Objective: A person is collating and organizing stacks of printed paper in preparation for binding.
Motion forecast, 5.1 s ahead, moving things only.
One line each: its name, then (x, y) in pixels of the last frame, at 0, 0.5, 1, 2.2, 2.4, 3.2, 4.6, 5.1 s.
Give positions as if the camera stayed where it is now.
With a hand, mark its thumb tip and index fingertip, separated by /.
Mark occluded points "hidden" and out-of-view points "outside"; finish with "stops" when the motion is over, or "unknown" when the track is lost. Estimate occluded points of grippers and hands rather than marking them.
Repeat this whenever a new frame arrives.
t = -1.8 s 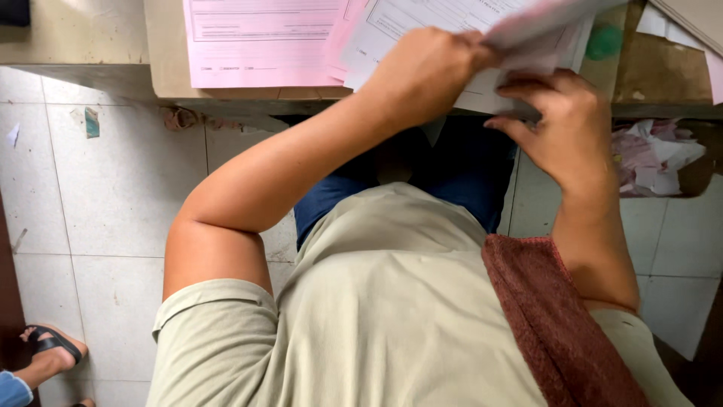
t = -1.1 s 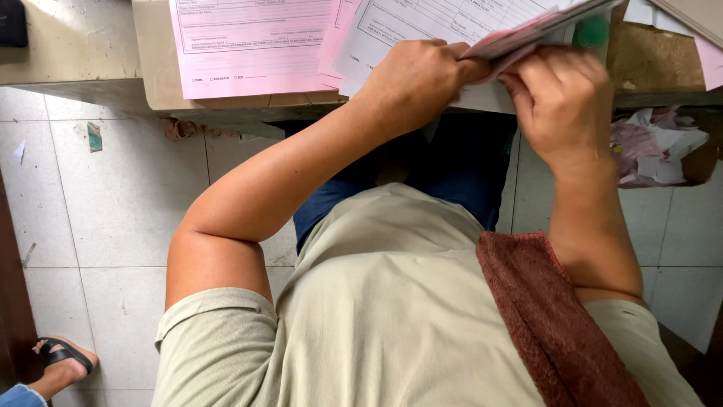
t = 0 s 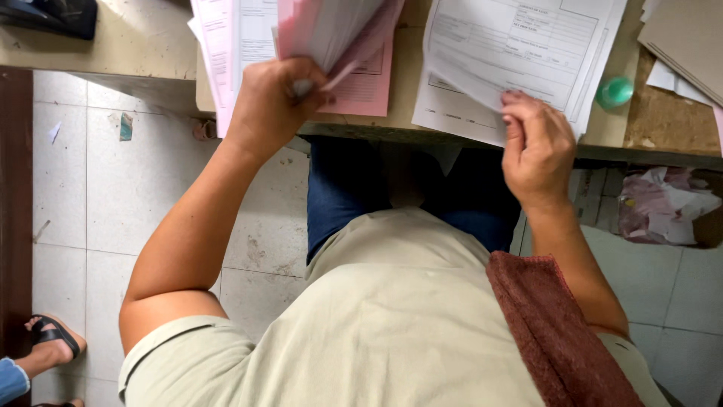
bundle of pink and white forms: (296, 40) (386, 39) (308, 48) (308, 46) (301, 35) (312, 27) (295, 23) (285, 52)
left hand: (332, 98)/(324, 88) (364, 114)/(396, 85) (319, 118)/(321, 129) (327, 121)/(329, 120) (320, 115)/(316, 104) (332, 63)/(374, 38) (339, 53)/(376, 3) (325, 98)/(330, 89)
right hand: (510, 113)/(502, 111) (464, 132)/(485, 96) (521, 119)/(515, 122) (520, 136)/(518, 124) (516, 123)/(507, 112) (498, 137)/(510, 102) (492, 128)/(516, 85) (502, 131)/(496, 110)

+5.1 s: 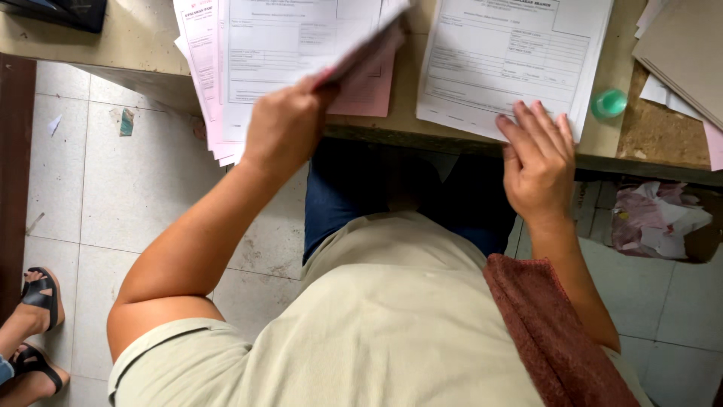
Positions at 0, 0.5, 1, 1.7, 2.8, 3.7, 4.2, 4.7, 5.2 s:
bundle of pink and white forms: (294, 54) (399, 52) (328, 40) (400, 48) (316, 36) (392, 51) (326, 52) (387, 58) (319, 44)
left hand: (330, 100)/(336, 92) (384, 125)/(404, 117) (317, 106)/(330, 87) (390, 138)/(400, 116) (342, 93)/(331, 88) (376, 115)/(412, 90) (350, 138)/(336, 132) (400, 152)/(395, 128) (327, 109)/(341, 82)
right hand: (502, 140)/(497, 119) (463, 137)/(482, 98) (521, 146)/(513, 130) (450, 144)/(439, 135) (490, 130)/(482, 118) (468, 137)/(490, 102) (507, 138)/(499, 128) (431, 136)/(431, 129) (509, 149)/(506, 132)

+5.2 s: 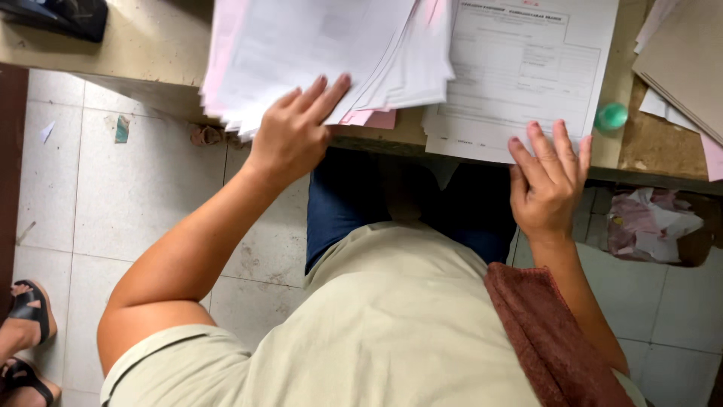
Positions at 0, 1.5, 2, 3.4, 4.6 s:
bundle of pink and white forms: (325, 54) (315, 59) (388, 62) (355, 50) (339, 65)
left hand: (333, 118)/(346, 92) (329, 131)/(328, 134) (400, 146)/(410, 121) (355, 126)/(353, 110) (364, 135)/(358, 132)
right hand: (512, 158)/(509, 141) (512, 146)/(507, 137) (442, 152)/(436, 147) (526, 144)/(515, 130) (498, 151)/(501, 148)

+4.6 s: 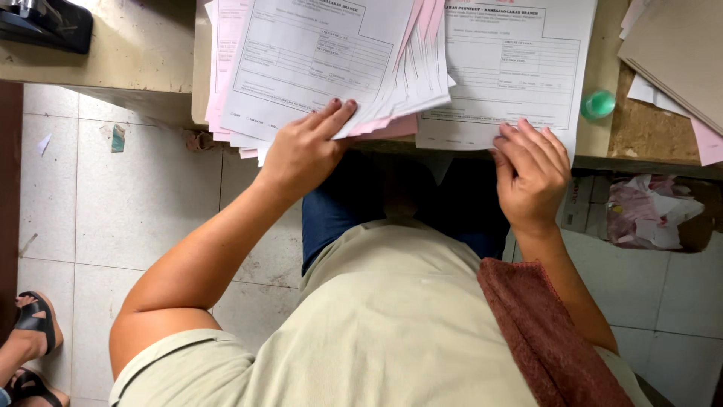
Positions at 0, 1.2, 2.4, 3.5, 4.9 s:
bundle of pink and white forms: (325, 66) (322, 37) (284, 48) (384, 69) (288, 45)
left hand: (354, 135)/(348, 132) (302, 97)/(357, 53) (319, 93)/(313, 90) (386, 140)/(401, 122) (299, 89)/(323, 71)
right hand: (490, 145)/(493, 141) (592, 120)/(601, 106) (469, 141)/(467, 138) (442, 136)/(458, 111) (453, 135)/(448, 121)

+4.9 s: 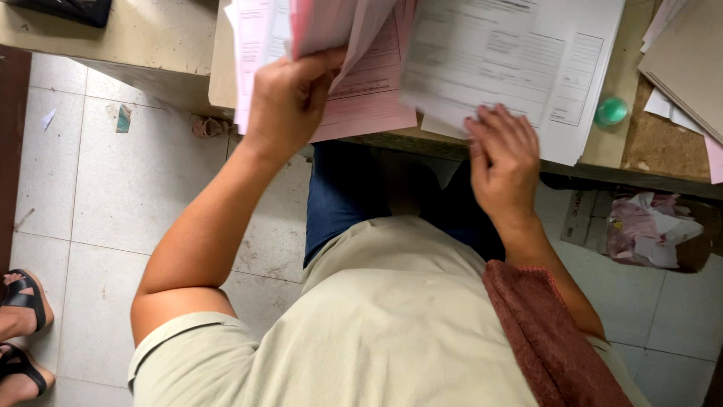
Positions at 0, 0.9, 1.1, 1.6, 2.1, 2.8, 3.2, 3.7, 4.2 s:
bundle of pink and white forms: (316, 34) (321, 63) (308, 46) (418, 39) (322, 53) (351, 45) (378, 42) (328, 47) (350, 47)
left hand: (322, 78)/(349, 62) (354, 147)/(340, 138) (332, 93)/(360, 70) (388, 99)/(418, 80) (334, 117)/(336, 117) (372, 105)/(388, 86) (363, 97)/(419, 59) (342, 118)/(342, 116) (361, 122)/(353, 98)
right hand: (470, 137)/(467, 123) (507, 146)/(501, 134) (492, 145)/(485, 133) (489, 144)/(518, 110) (509, 151)/(506, 138) (457, 153)/(446, 144) (489, 146)/(510, 114) (503, 156)/(505, 134) (530, 145)/(520, 136)

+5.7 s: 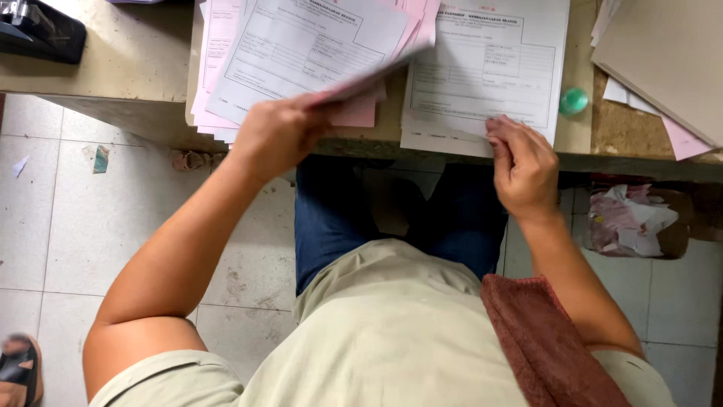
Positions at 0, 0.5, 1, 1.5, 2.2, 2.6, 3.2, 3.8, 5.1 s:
bundle of pink and white forms: (314, 66) (391, 60) (309, 69) (314, 40) (321, 47) (293, 65) (271, 70) (280, 63) (306, 38)
white printed form sheet: hidden hidden hidden hidden (461, 90) (471, 104) (465, 101) (481, 76) hidden
left hand: (319, 121)/(326, 119) (388, 145)/(402, 124) (320, 133)/(316, 134) (348, 86)/(354, 90) (311, 102)/(331, 81) (310, 122)/(309, 114) (292, 102)/(297, 72) (299, 112)/(316, 102) (322, 83)/(356, 52)
right hand: (487, 138)/(485, 137) (424, 129)/(433, 121) (476, 146)/(472, 145) (448, 158)/(448, 153) (491, 147)/(487, 143) (490, 171)/(500, 160) (472, 169)/(475, 151) (490, 138)/(489, 140) (465, 139)/(453, 139)

